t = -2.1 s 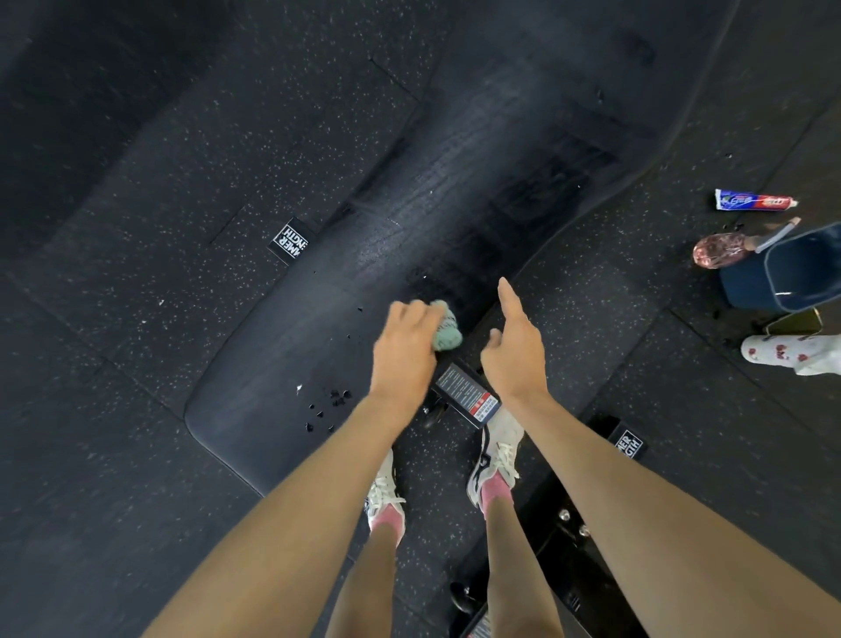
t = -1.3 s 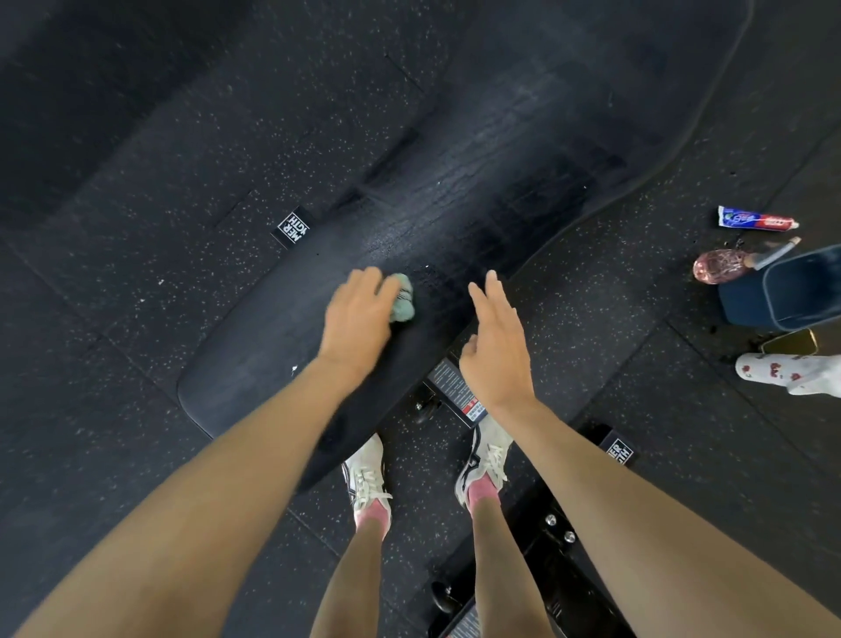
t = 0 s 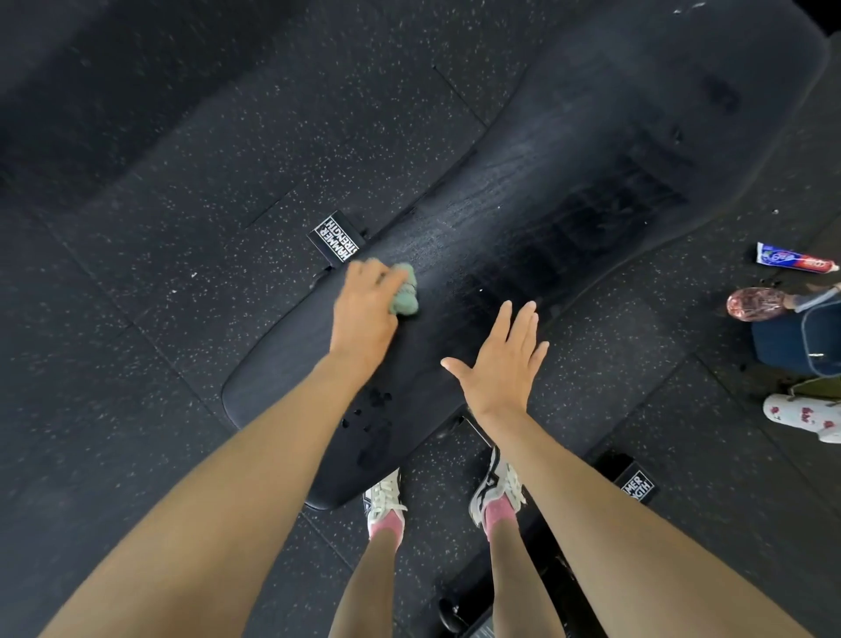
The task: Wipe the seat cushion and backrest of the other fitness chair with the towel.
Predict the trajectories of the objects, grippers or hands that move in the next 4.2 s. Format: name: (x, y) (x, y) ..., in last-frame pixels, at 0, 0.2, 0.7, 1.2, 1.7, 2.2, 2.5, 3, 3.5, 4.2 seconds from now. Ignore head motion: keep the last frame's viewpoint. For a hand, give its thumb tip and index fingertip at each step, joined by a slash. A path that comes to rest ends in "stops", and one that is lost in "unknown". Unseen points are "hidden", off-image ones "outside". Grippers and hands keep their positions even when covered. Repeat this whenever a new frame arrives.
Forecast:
green towel: (405, 291) (421, 346) (437, 339) (444, 333) (493, 392) (366, 343) (440, 394) (300, 284) (383, 372) (391, 393)
left hand: (376, 308)/(401, 282) (385, 356)/(425, 327) (407, 369)/(423, 329) (414, 365)/(430, 322) (465, 423)/(481, 375) (339, 379)/(349, 338) (409, 414)/(427, 382) (271, 312)/(277, 280) (352, 391)/(372, 359) (364, 418)/(376, 392)
right hand: (448, 354)/(516, 300) (445, 354)/(512, 301) (488, 350)/(517, 320) (528, 366)/(525, 318) (529, 389)/(537, 331) (486, 375)/(500, 333) (473, 375)/(489, 332) (421, 369)/(468, 325) (432, 366)/(462, 325) (457, 393)/(461, 337)

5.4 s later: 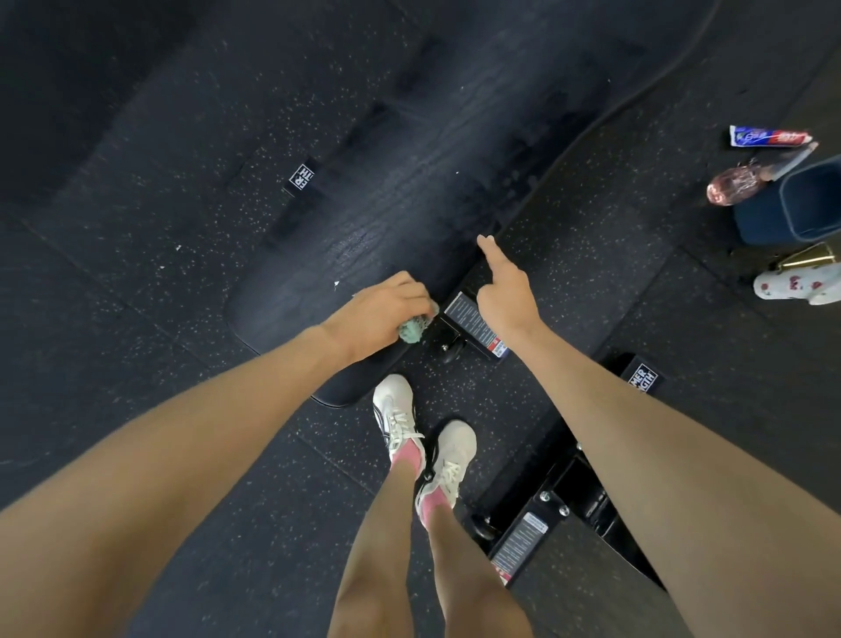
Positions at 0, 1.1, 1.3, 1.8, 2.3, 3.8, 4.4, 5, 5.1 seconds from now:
green towel: (414, 326) (296, 271) (262, 250) (345, 295) (325, 273) (391, 372) (255, 276) (341, 384) (302, 360)
left hand: (396, 319)/(427, 316) (268, 297)/(291, 262) (233, 274)/(252, 239) (311, 321)/(325, 285) (292, 293)/(311, 263) (364, 398)/(380, 361) (221, 298)/(240, 270) (314, 407)/(338, 368) (277, 381)/(297, 339)
right hand: (495, 293)/(485, 237) (393, 315)/(431, 269) (408, 305)/(433, 268) (420, 316)/(431, 268) (423, 319)/(429, 267) (429, 360)/(431, 308) (371, 345)/(399, 301) stops

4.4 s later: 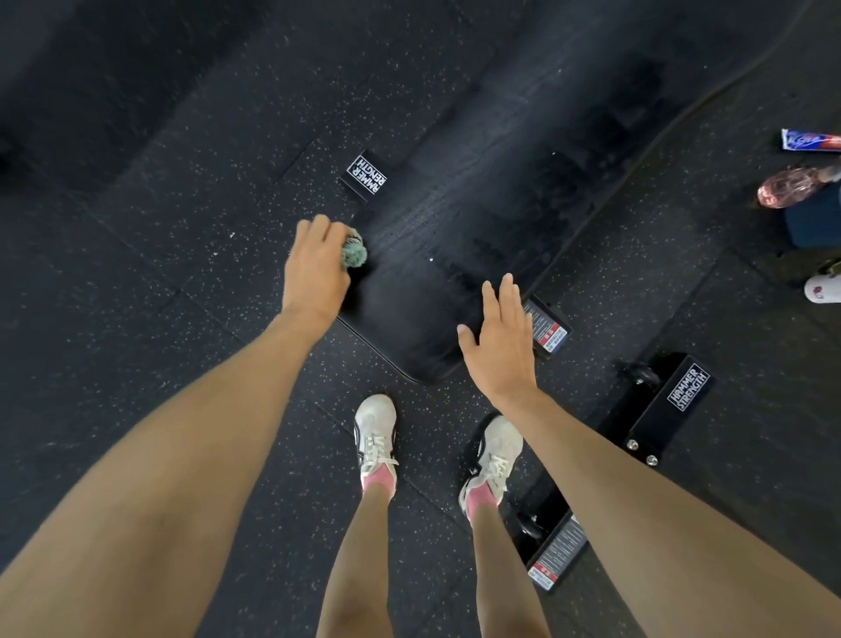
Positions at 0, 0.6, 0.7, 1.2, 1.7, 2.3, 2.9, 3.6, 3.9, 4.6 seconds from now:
green towel: (352, 250) (437, 359) (404, 332) (422, 370) (431, 357) (458, 346) (518, 305) (557, 285) (570, 282) (571, 277)
left hand: (319, 269)/(339, 243) (407, 382)/(434, 342) (377, 353)/(401, 310) (404, 409)/(418, 361) (416, 392)/(422, 348) (433, 379)/(448, 339) (529, 286)/(522, 288) (537, 264)/(555, 278) (535, 280)/(549, 267) (560, 266)/(537, 257)
right hand: (465, 322)/(492, 279) (465, 325)/(491, 281) (464, 323)/(491, 280) (481, 322)/(490, 282) (498, 340)/(495, 294) (522, 347)/(520, 301) (546, 303)/(533, 280) (552, 301)/(555, 263) (604, 261)/(584, 271) (595, 259)/(564, 259)

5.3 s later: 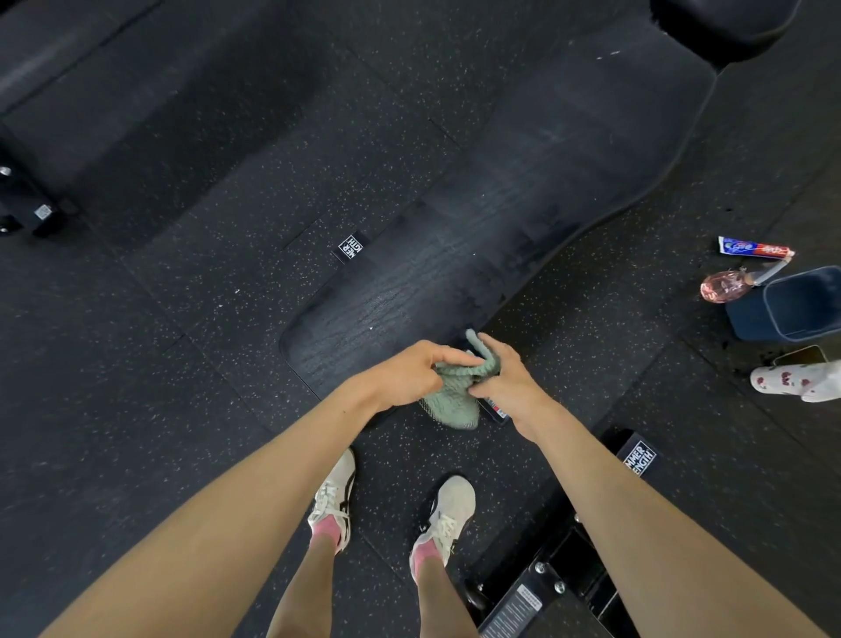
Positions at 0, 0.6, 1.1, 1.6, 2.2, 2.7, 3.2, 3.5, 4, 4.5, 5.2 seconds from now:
green towel: (459, 385) (456, 358) (459, 357) (475, 383) (526, 391) (489, 365) (503, 374) (477, 408) (487, 390) (493, 378) (498, 364)
left hand: (427, 386)/(483, 364) (401, 354)/(407, 355) (411, 332)/(415, 336) (415, 350)/(414, 344) (513, 366)/(524, 364) (456, 330)/(461, 345) (437, 298)/(438, 330) (439, 318)/(437, 324) (429, 365)/(439, 364) (427, 376)/(432, 358) (428, 309)/(428, 319)
right hand: (470, 392)/(472, 335) (467, 355)/(468, 352) (498, 342)/(493, 341) (517, 385)/(518, 381) (526, 380)/(526, 353) (566, 376)/(563, 372) (591, 335)/(578, 355) (528, 427)/(538, 369) (547, 394)/(554, 379) (552, 401)/(558, 361) (569, 346)/(567, 356)

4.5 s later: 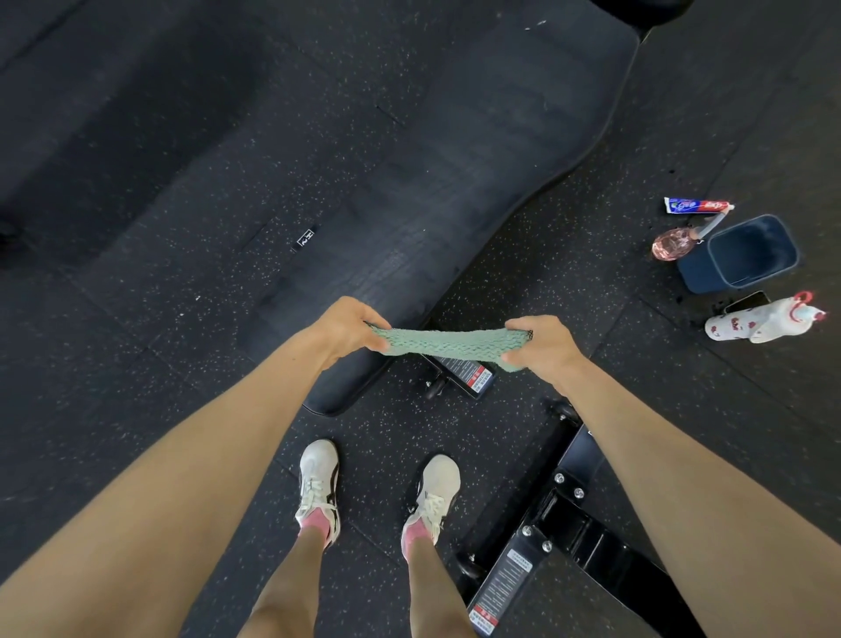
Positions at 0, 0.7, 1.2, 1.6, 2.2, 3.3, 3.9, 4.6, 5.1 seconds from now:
green towel: (449, 345) (450, 329) (470, 326) (453, 322) (436, 348) (319, 336) (323, 326) (296, 325) (345, 347)
left hand: (384, 350)/(388, 333) (377, 283)/(379, 294) (409, 262)/(452, 278) (386, 255)/(402, 259) (422, 365)/(438, 317) (303, 346)/(315, 324) (301, 323)/(323, 308) (288, 340)/(295, 318) (350, 349)/(341, 345)
right hand: (507, 360)/(510, 322) (514, 303)/(514, 313) (468, 315)/(480, 295) (454, 320)/(450, 303) (441, 371)/(440, 330) (360, 325)/(368, 313) (356, 340)/(363, 298) (381, 339)/(387, 305) (415, 333)/(416, 301)

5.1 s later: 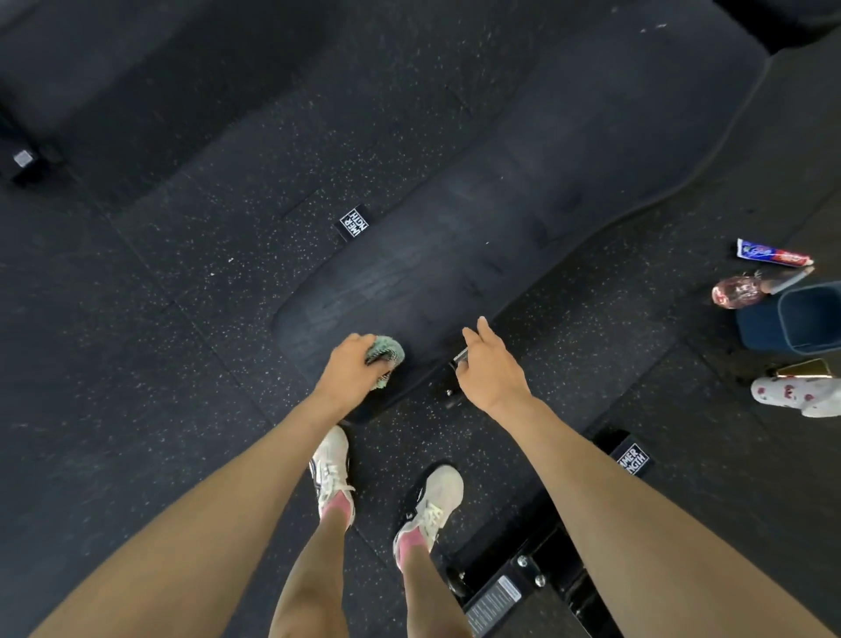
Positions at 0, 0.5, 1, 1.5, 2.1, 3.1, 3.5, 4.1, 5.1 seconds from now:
green towel: (385, 357) (493, 223) (487, 258) (495, 313) (506, 163) (501, 246) (498, 233) (594, 150) (609, 212)
left hand: (390, 360)/(381, 353) (473, 224)/(491, 210) (467, 250)/(484, 250) (478, 312)/(503, 298) (485, 165)/(494, 157) (490, 256)/(508, 243) (478, 240)/(490, 220) (587, 155)/(585, 143) (582, 209)/(605, 208)
right hand: (463, 356)/(469, 320) (508, 277)/(526, 239) (524, 282)/(522, 242) (527, 278)/(527, 238) (544, 229)/(553, 193) (558, 237)/(552, 194) (552, 244)/(551, 194) (682, 207)/(684, 167) (692, 209)/(689, 168)

